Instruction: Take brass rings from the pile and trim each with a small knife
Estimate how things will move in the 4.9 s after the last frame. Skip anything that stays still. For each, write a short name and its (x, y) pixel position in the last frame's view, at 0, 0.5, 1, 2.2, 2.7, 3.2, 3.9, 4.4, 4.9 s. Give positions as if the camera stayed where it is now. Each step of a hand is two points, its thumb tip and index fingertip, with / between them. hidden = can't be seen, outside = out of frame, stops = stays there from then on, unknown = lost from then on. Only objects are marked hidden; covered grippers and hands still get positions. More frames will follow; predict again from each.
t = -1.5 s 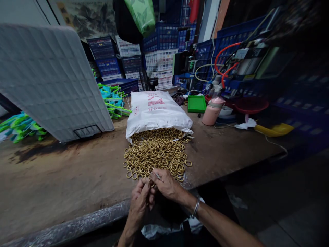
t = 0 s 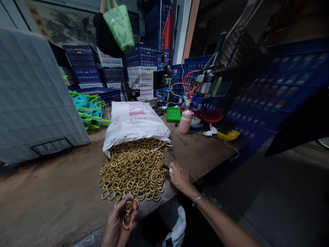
small knife with white-wrapped handle: (169, 169) (148, 185) (145, 193) (142, 191) (141, 164) (143, 163) (139, 181) (139, 180) (134, 192)
handful of brass rings: (127, 215) hidden hidden hidden (121, 217) (124, 208) hidden hidden hidden
brass ring: hidden (139, 199) (137, 203) (133, 208) hidden hidden hidden hidden hidden
brass ring: hidden hidden hidden hidden hidden hidden (132, 187) (132, 190) (126, 195)
left hand: (128, 198)/(132, 198) (139, 201)/(137, 195) (137, 201)/(138, 203) (133, 210)/(132, 220) (123, 200)/(128, 195) (126, 190)/(128, 193) (134, 187)/(134, 188) (130, 190)/(131, 197) (129, 191)/(129, 195)
right hand: (172, 172)/(169, 170) (142, 194)/(141, 193) (138, 194)/(141, 201) (148, 194)/(143, 192) (145, 166)/(143, 162) (148, 164)/(145, 162) (132, 181)/(134, 185) (132, 181)/(133, 189) (140, 194)/(135, 193)

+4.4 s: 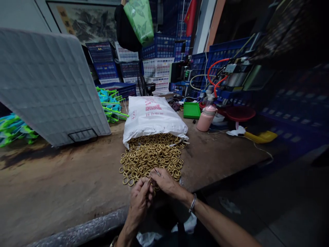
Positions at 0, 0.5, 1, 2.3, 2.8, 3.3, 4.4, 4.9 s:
small knife with white-wrapped handle: (157, 172) (152, 182) (154, 164) (155, 161) (153, 163) (154, 161) (149, 170) (149, 172)
brass ring: (151, 180) (146, 184) (142, 186) hidden hidden hidden hidden hidden
left hand: (149, 180)/(150, 186) (149, 181)/(148, 185) (143, 183)/(147, 189) (139, 182)/(141, 188) (140, 183)/(141, 189) (139, 182)/(140, 182) stops
right hand: (151, 172)/(152, 180) (158, 185)/(152, 184) (159, 167)/(155, 165) (154, 164)/(155, 164) (155, 164)/(154, 164) (153, 164)/(154, 166) (142, 175)/(145, 179) (142, 178)/(146, 181)

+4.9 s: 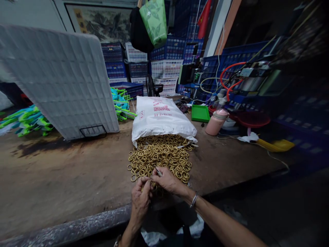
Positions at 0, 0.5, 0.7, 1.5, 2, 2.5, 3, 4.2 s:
small knife with white-wrapped handle: (158, 172) (159, 174) (158, 178) (163, 172) (159, 198) (157, 191) (161, 191) (164, 203)
handful of brass rings: hidden hidden hidden (144, 203) (134, 198) (136, 207) hidden hidden
brass ring: hidden hidden hidden hidden hidden hidden (153, 192) (154, 213)
left hand: (151, 180)/(151, 180) (150, 182)/(150, 187) (148, 181)/(148, 184) (145, 185)/(145, 187) (134, 187)/(137, 182) (139, 193)/(139, 194) (150, 192)/(151, 191) (153, 215)/(154, 218)
right hand: (152, 177)/(155, 180) (153, 175)/(155, 181) (160, 181)/(155, 181) (169, 176)/(164, 173) (166, 200)/(159, 191) (162, 196)/(158, 184) (162, 193)/(157, 192) (155, 205)/(158, 213)

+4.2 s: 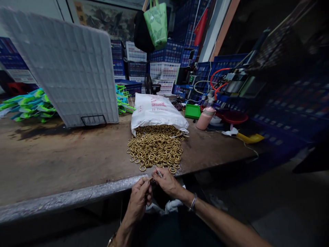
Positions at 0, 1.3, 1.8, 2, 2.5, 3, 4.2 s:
small knife with white-wrapped handle: (159, 173) (164, 179) (160, 163) (156, 164) (166, 157) (168, 160) (163, 175)
handful of brass rings: hidden hidden (158, 191) (156, 188) (155, 176) hidden hidden
brass ring: (151, 180) (163, 177) hidden hidden hidden hidden hidden
brass ring: hidden hidden hidden hidden (160, 156) (160, 166) (159, 172)
left hand: (150, 179)/(151, 184) (166, 178)/(165, 186) (160, 177)/(162, 183) (158, 175)/(160, 178) (157, 164)/(155, 165) (158, 165)/(159, 171) (161, 170)/(160, 176)
right hand: (152, 174)/(154, 180) (172, 179)/(166, 175) (163, 165)/(160, 160) (161, 163)/(157, 162) (161, 157)/(160, 159) (163, 162)/(163, 168) (169, 179)/(161, 175)

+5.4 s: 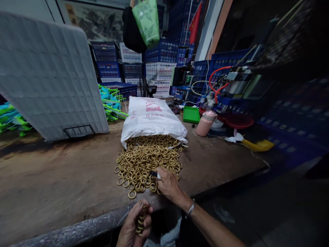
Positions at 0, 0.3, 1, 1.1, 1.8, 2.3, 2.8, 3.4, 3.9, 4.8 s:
small knife with white-wrapped handle: (156, 175) (167, 167) (160, 176) (161, 178) (156, 176) (155, 180) (156, 175) (150, 187) (152, 182) (147, 186)
handful of brass rings: (141, 221) (141, 213) hidden hidden hidden hidden hidden hidden hidden hidden
brass ring: hidden (161, 167) (152, 184) (153, 184) (150, 184) (148, 183) (147, 186) (143, 186) (142, 190) hidden
left hand: (143, 202)/(148, 204) (148, 196)/(147, 195) (149, 181)/(150, 185) (149, 183)/(149, 186) (147, 182)/(147, 184) (147, 183)/(147, 189) (145, 185)/(145, 190) (141, 187)/(140, 189) (141, 191)/(141, 193) (137, 188)/(137, 192)
right hand: (160, 177)/(156, 176) (160, 165)/(160, 169) (153, 177)/(153, 182) (153, 177)/(153, 181) (149, 175)/(153, 183) (146, 179)/(149, 184) (147, 177)/(149, 185) (155, 191)/(147, 189) (157, 189)/(152, 186) (143, 189)/(141, 191)

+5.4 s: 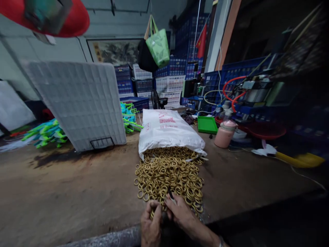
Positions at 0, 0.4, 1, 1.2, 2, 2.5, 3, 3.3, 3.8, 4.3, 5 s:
small knife with white-wrapped handle: (172, 198) (174, 197) (176, 198) (176, 197) (176, 200) (172, 208) (170, 209) (180, 198) (172, 207) (184, 197) (188, 220)
brass ring: (163, 208) (165, 205) (169, 204) (169, 201) (169, 200) (166, 208) (166, 212) hidden hidden hidden hidden
left hand: (161, 204)/(161, 210) (165, 203)/(164, 209) (169, 204)/(170, 211) (168, 201)/(169, 210) (169, 200)/(167, 208) (169, 205)/(167, 211) (169, 212)/(169, 222) outside unknown
right hand: (163, 196)/(165, 204) (165, 196)/(168, 203) (168, 197)/(171, 204) (168, 195)/(170, 202) (178, 204)/(171, 203) (181, 212)/(173, 210) (178, 209)/(172, 208) (187, 204)/(179, 200) (180, 209)/(173, 203) (180, 197)/(179, 199) (180, 219)/(185, 232)

